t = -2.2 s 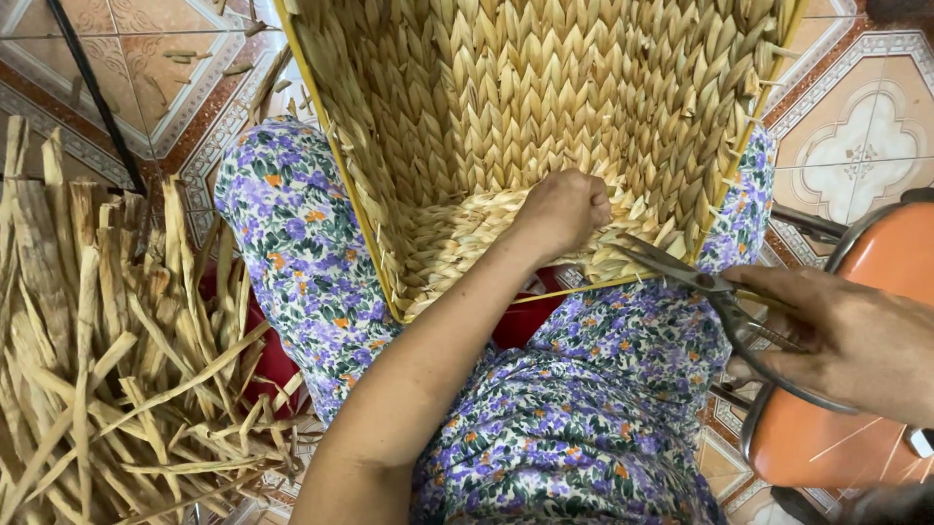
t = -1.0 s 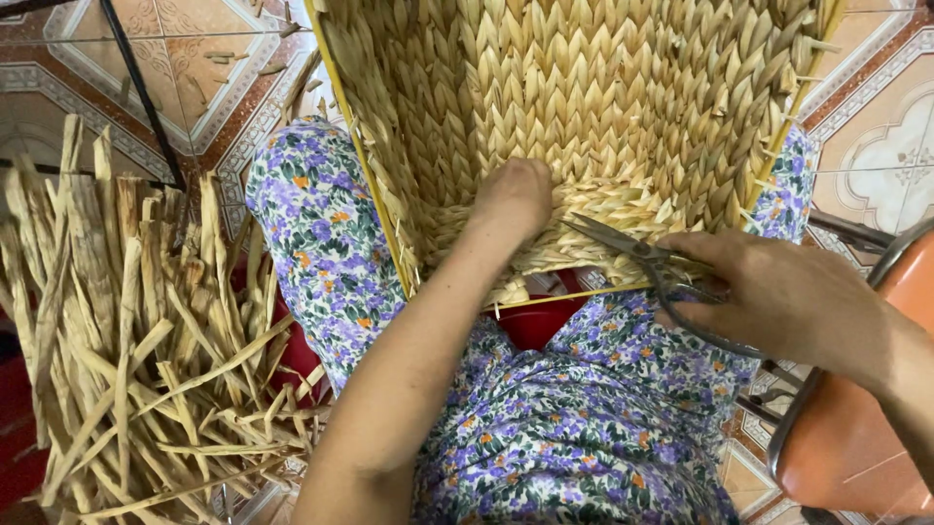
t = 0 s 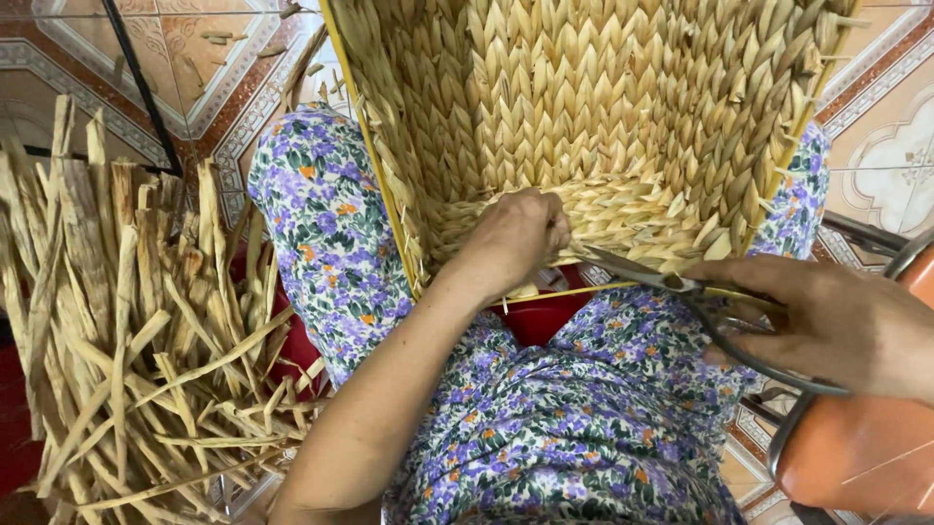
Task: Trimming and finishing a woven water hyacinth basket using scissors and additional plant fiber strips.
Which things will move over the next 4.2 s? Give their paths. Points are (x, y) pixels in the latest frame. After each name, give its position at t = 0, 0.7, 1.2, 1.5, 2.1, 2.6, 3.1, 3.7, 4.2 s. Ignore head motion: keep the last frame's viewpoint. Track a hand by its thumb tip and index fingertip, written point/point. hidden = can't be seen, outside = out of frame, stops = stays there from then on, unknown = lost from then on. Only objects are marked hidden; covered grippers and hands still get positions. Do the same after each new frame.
metal scissors with brass-colored handle: (683, 287) (668, 289) (613, 246) (588, 239) (586, 236) (565, 234) (605, 222) (570, 217) (572, 218)
left hand: (565, 236)/(557, 242) (502, 179)/(516, 166) (501, 210)/(499, 188) (508, 200)/(500, 182) (509, 192)/(504, 174) (505, 180)/(503, 172) (504, 191)/(501, 181) stops
right hand: (720, 345)/(697, 273) (698, 337)/(682, 278) (635, 294)/(632, 239) (604, 283)/(602, 230) (594, 280)/(597, 227) (580, 277)/(576, 228) (612, 277)/(626, 225) (576, 262)/(577, 214) (588, 262)/(578, 210)

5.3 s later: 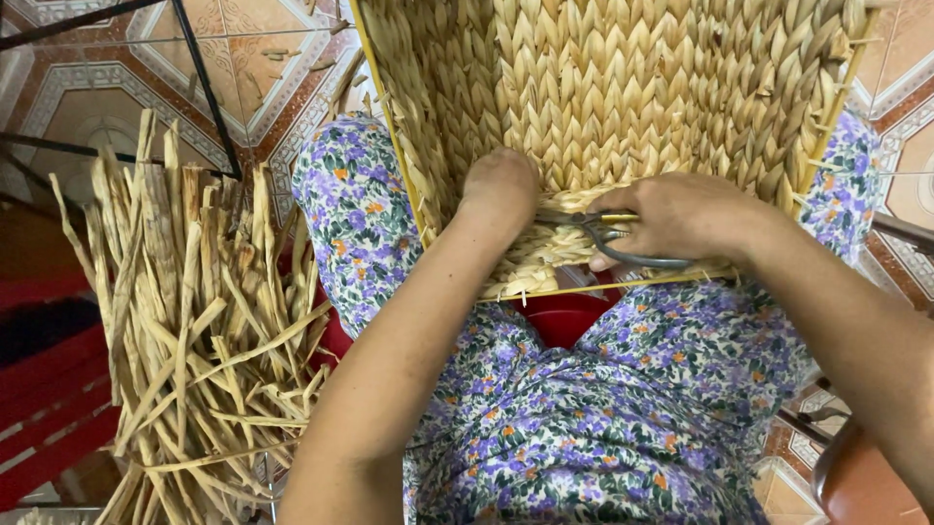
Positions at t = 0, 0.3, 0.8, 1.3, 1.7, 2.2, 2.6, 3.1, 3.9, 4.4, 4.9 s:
woven water hyacinth basket: (606, 114) (606, 114) (606, 114) (606, 114) (606, 114) (606, 114) (632, 86) (669, 114) (620, 96) stops
metal scissors with brass-colored handle: (588, 220) (586, 226) (593, 232) (579, 210) (568, 211) (568, 194) (562, 192) (558, 180) (579, 210) (596, 231) (599, 258)
left hand: (513, 188)/(508, 173) (501, 179)/(496, 158) (493, 198)/(491, 181) (507, 181)/(500, 171) (513, 155)/(504, 146) (330, 120)/(266, 63) (429, 125)/(365, 40) (391, 186)/(352, 101) (474, 232)/(471, 220) (475, 225)/(476, 206) (476, 213)/(479, 196)
right hand: (592, 273)/(596, 222) (603, 261)/(590, 220) (603, 282)/(602, 220) (577, 256)/(588, 203) (564, 252)/(570, 204) (557, 240)/(570, 188) (556, 234)/(569, 180) (567, 225)/(571, 167) (589, 255)/(580, 199) (606, 281)/(594, 224) (595, 322)/(603, 243)

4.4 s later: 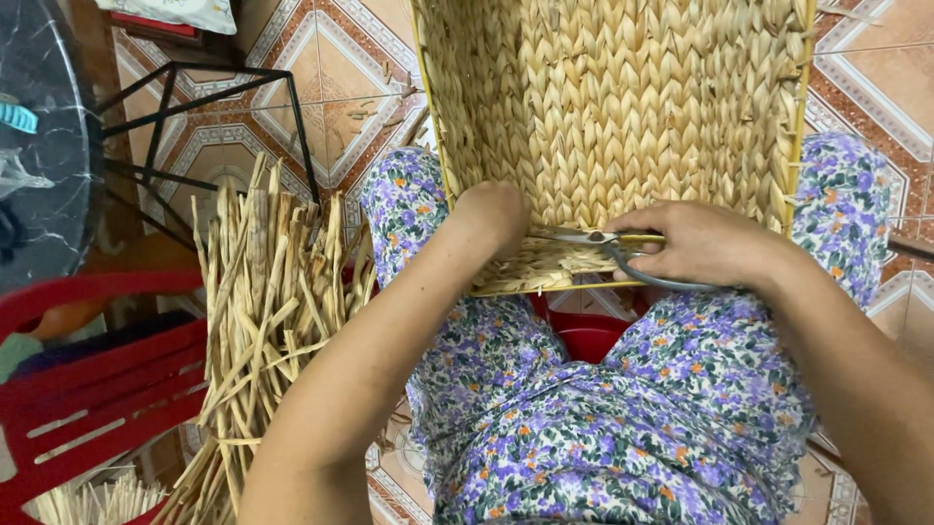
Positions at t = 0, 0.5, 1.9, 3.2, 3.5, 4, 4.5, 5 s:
woven water hyacinth basket: (616, 117) (616, 117) (616, 117) (616, 117) (576, 80) (583, 62) outside outside
metal scissors with brass-colored handle: (606, 239) (606, 258) (567, 279) (604, 280) (770, 298) (819, 265) (777, 199) outside
left hand: (505, 238)/(507, 224) (506, 228)/(510, 216) (517, 230)/(520, 214) (520, 196)/(516, 155) (592, 307)/(589, 290) (584, 268)/(588, 262) outside (197, 72)/(212, 52)
right hand: (613, 279)/(606, 236) (600, 307)/(612, 250) (529, 278)/(562, 302) (596, 311)/(596, 291) (745, 321)/(745, 283) (787, 284)/(795, 251) (767, 211)/(761, 190) outside

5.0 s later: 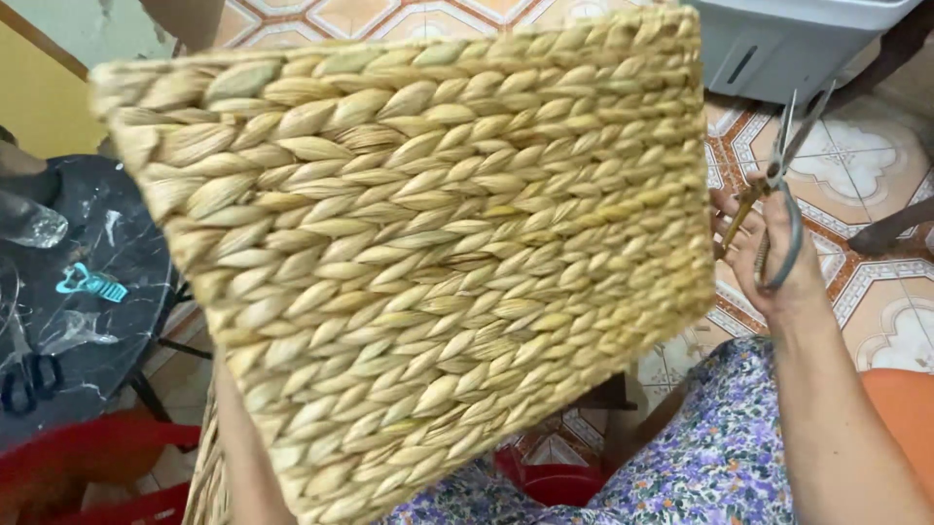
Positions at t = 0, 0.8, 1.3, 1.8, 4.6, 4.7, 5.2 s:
woven water hyacinth basket: (438, 233) (539, 282) (566, 277) (556, 329) (556, 327) (567, 302) (572, 321)
metal scissors with brass-colored handle: (772, 181) (722, 247) (768, 223) (745, 303) (764, 385) (790, 394) outside
left hand: (278, 284)/(290, 271) (371, 308)/(390, 304) (525, 267)/(543, 264) (665, 348)/(645, 304) (606, 487)/(592, 416) (611, 442)/(600, 379) (606, 468)/(604, 412)
right hand: (763, 206)/(747, 191) (699, 261)/(713, 244) (760, 237)/(752, 232) (735, 311)/(733, 302) (785, 407)/(768, 384) (820, 423)/(795, 393) outside

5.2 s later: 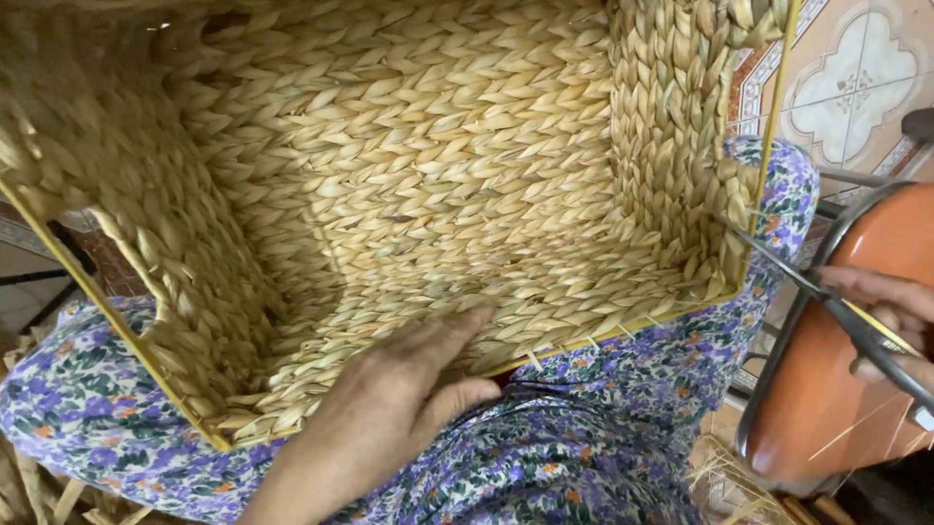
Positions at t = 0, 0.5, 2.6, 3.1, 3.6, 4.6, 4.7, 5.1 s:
woven water hyacinth basket: (416, 175) (413, 194) stops
metal scissors with brass-colored handle: (825, 299) (791, 325) hidden hidden (650, 310) (528, 312) (521, 326) (511, 330)
left hand: (493, 393)/(486, 306) (621, 270)/(624, 258) (586, 237)/(630, 224) (478, 329)/(483, 269) (390, 371)/(405, 331) (398, 350)/(399, 341) (397, 348)/(402, 337) (398, 345)/(404, 334)
right hand: (839, 377)/(821, 286) (855, 422)/(828, 312) unknown

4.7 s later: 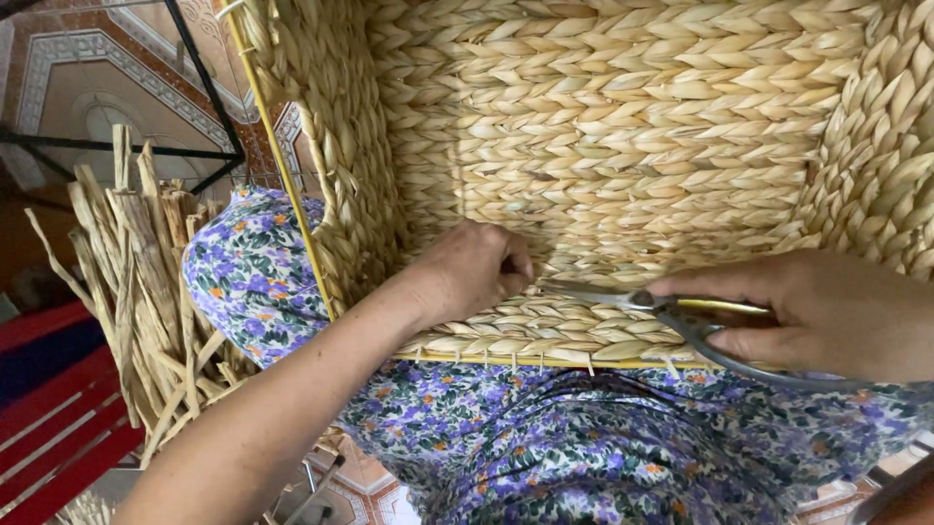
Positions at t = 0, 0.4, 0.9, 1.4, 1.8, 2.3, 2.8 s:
metal scissors with brass-colored handle: (657, 303) (645, 304) (643, 307) (648, 306) (763, 287) (753, 274) (746, 270)
left hand: (520, 287)/(527, 278) (521, 284)/(528, 276) (529, 289)/(522, 281) (522, 282)/(532, 268) (557, 277)/(512, 285) (603, 264)/(600, 259) (595, 236)/(581, 238)
right hand: (712, 347)/(662, 296) (699, 351)/(653, 297) (704, 350)/(663, 307) (703, 346)/(653, 296) (811, 333)/(770, 274) (791, 318)/(757, 263) (790, 320)/(758, 261)

